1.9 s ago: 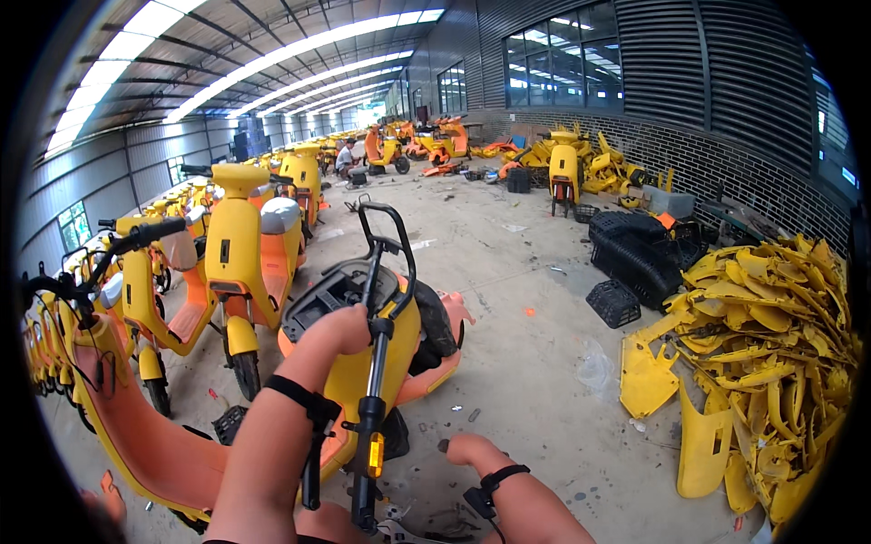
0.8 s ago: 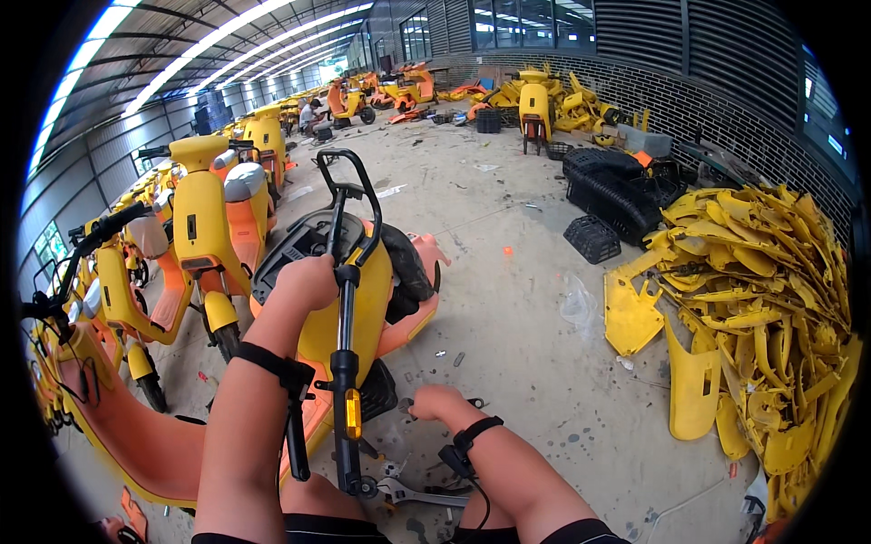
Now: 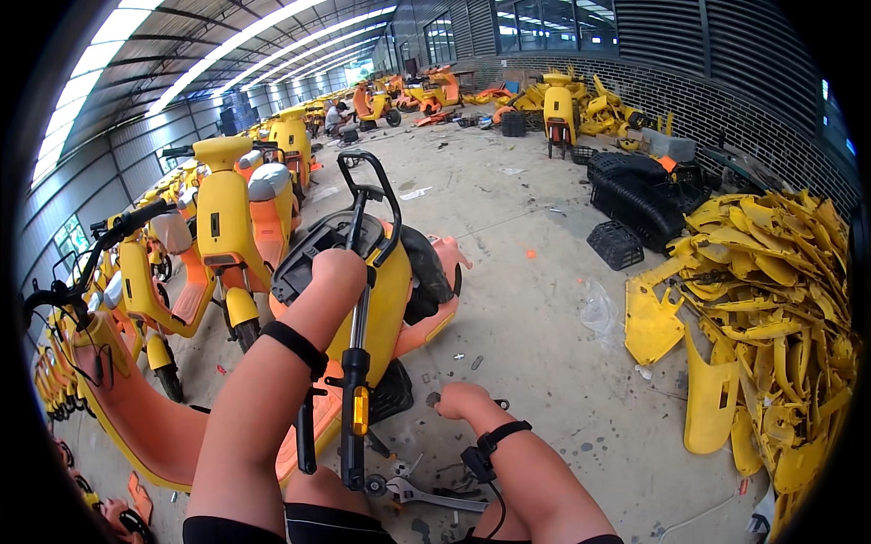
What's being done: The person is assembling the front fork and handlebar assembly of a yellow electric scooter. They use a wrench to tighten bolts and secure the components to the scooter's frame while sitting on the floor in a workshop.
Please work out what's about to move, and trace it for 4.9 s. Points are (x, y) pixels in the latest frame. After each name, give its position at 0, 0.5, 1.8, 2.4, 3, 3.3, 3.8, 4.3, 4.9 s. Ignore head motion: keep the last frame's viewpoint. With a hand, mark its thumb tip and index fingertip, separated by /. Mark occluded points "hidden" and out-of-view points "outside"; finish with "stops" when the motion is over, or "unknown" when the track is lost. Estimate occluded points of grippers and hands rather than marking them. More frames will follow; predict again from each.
left hand: (349, 277)/(348, 276) (353, 284)/(351, 285) (337, 282)/(337, 283) (341, 269)/(336, 264) (344, 266)/(332, 268) (347, 265)/(337, 265) (343, 269)/(333, 274) (344, 266)/(333, 266) (340, 273)/(336, 266)
right hand: (439, 406)/(447, 403) (453, 408)/(458, 406) (433, 400)/(443, 397) (444, 407)/(454, 404) (454, 405)/(466, 402) (446, 410)/(455, 404) (451, 415)/(461, 409) (448, 417)/(458, 411) (449, 414)/(465, 413)

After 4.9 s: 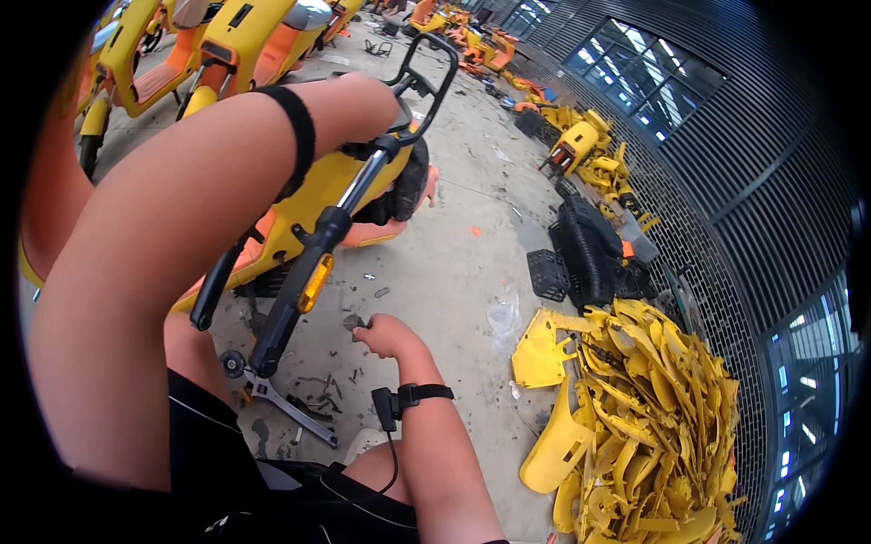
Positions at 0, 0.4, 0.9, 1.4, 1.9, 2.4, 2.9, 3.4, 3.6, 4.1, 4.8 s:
black front fork assembly with orange reflector: (362, 178) (371, 184) (360, 179) (350, 175) (342, 192) (348, 198) (356, 208) (358, 207) (357, 208) (339, 203) (355, 180)
black-handled adjustable wrench: (354, 324) (348, 323) (336, 325) (355, 339) (357, 344) (353, 345) (357, 348) (357, 348) (357, 348) (362, 351) (348, 343)
left hand: (368, 133)/(366, 123) (374, 139)/(379, 133) (359, 131)/(357, 129) (366, 131)/(363, 128) (362, 147)/(363, 139) (368, 154)/(365, 145) (383, 174)/(366, 152) (370, 161)/(369, 153) (370, 161)/(367, 152) (374, 172)/(368, 151) (363, 140)/(360, 132)
right hand: (360, 331)/(373, 338) (353, 332)/(366, 337) (344, 338)/(348, 337) (367, 355)/(368, 353) (361, 358)/(368, 357) (354, 355)/(368, 359) (360, 359)/(373, 364) (358, 357)/(373, 365) (359, 358)/(376, 367) (364, 361)/(383, 371) (352, 352)/(368, 358)

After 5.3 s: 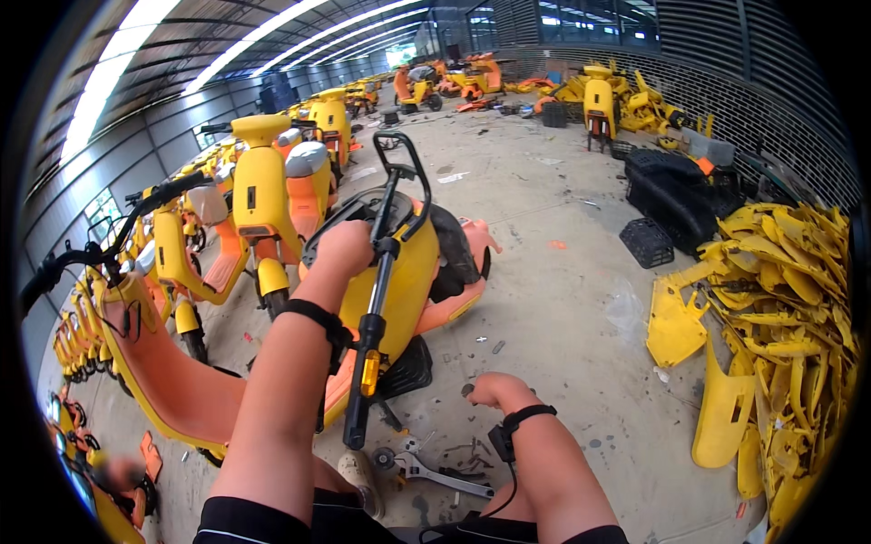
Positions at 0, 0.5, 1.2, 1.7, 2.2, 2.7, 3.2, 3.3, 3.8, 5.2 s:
black-handled adjustable wrench: (468, 390) (475, 403) (464, 408) (457, 408) (459, 403) (465, 402) (459, 402) (459, 404) (469, 406) (479, 402)
left hand: (364, 248)/(363, 243) (368, 251)/(371, 245) (366, 253)/(368, 256) (361, 251)/(360, 264) (361, 251)/(360, 254) (371, 250)/(366, 255) (378, 249)/(365, 256) (378, 250)/(364, 257) (371, 257)/(368, 262) (375, 239)/(369, 239)
right hand: (472, 401)/(486, 402) (475, 411)/(497, 413) (468, 416)/(481, 414) (467, 415)/(472, 414) (467, 411)/(472, 408) (467, 413)/(479, 408) (468, 412)/(474, 411) (467, 414)/(474, 413) (468, 415)/(486, 413) (478, 411)/(494, 411)

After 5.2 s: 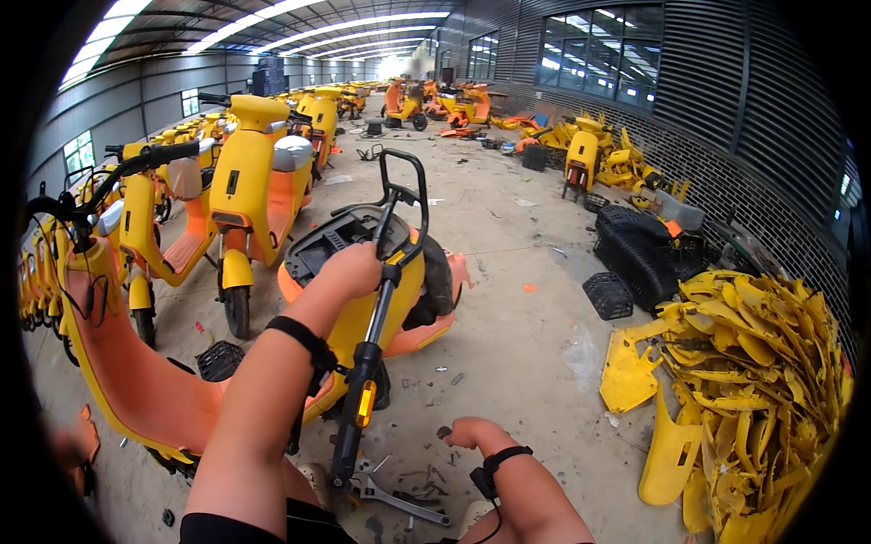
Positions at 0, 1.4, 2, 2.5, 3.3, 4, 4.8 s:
black-handled adjustable wrench: (445, 432) (444, 426) (445, 397) (447, 382) (434, 376) (427, 372) (435, 371)
right hand: (445, 441)/(459, 441) (448, 434)/(459, 435) (441, 402)/(457, 408) (443, 385)/(449, 400) (433, 378)/(435, 389) stops

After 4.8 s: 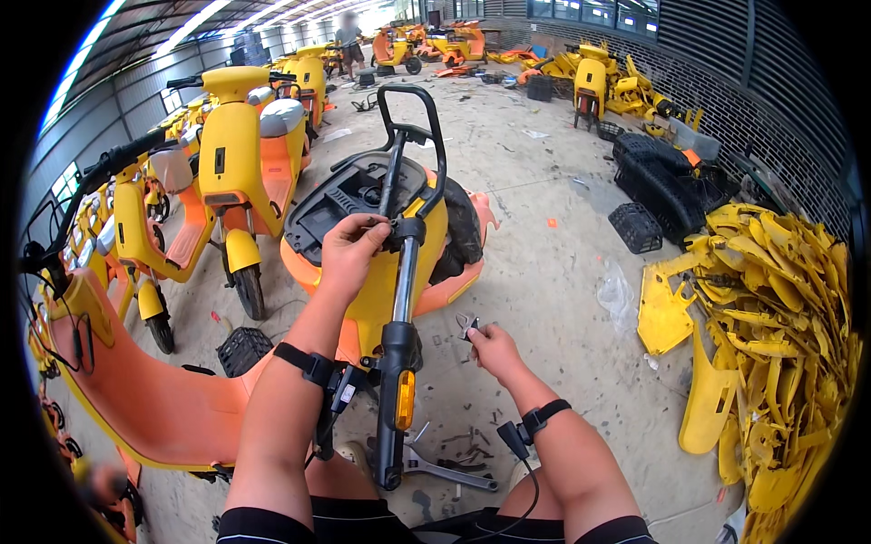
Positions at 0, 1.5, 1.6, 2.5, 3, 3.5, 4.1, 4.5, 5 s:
black-handled adjustable wrench: (471, 330) (472, 321) (473, 320) (472, 323) (472, 326) (471, 327) (479, 313) (439, 242) (420, 226)
right hand: (469, 331)/(472, 343) (464, 324)/(474, 339) (464, 323)/(474, 338) (466, 327)/(474, 337) (466, 330)/(472, 339) (465, 332)/(473, 339) (476, 314)/(482, 320) (444, 247)/(452, 257) (413, 227)/(433, 240)

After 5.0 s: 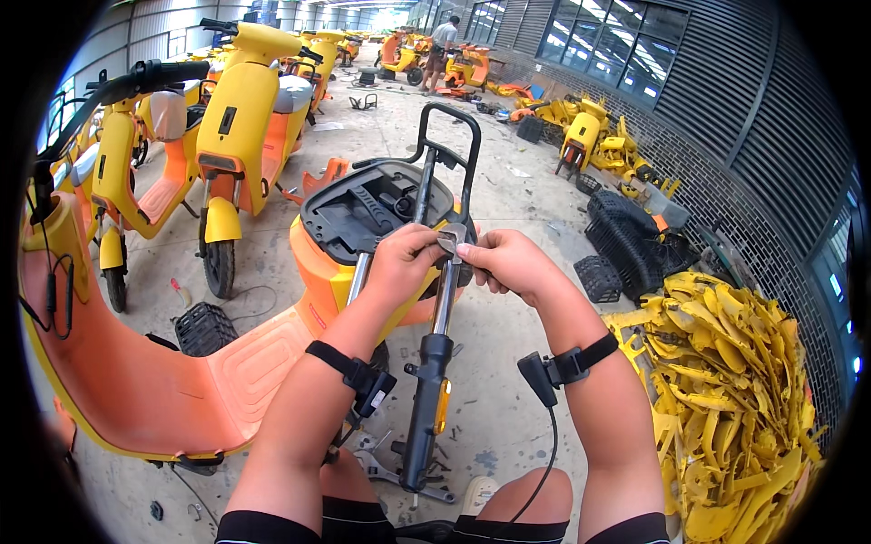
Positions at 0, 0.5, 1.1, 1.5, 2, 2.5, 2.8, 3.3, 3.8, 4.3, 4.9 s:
black-handled adjustable wrench: (465, 250) (472, 256) (492, 279) (493, 280) (488, 289) (475, 283) (468, 284) (457, 287) (494, 269) (499, 382) (529, 394)
left hand: (441, 250)/(442, 239) (439, 251)/(440, 240) (441, 250)/(443, 238) (440, 251)/(443, 238) (436, 250)/(441, 239) (433, 247)/(436, 238) (427, 246)/(434, 236) (423, 246)/(428, 238) (430, 234)/(427, 231) (370, 274)/(365, 264) (341, 378)/(335, 368)
right hand: (461, 249)/(473, 264) (455, 248)/(473, 271) (458, 246)/(473, 273) (458, 251)/(473, 275) (476, 282)/(477, 296) (491, 296)/(481, 314) (481, 297)/(469, 317) (467, 299)/(453, 320) (502, 272)/(492, 293) (502, 388)/(499, 401) (519, 394)/(518, 406)

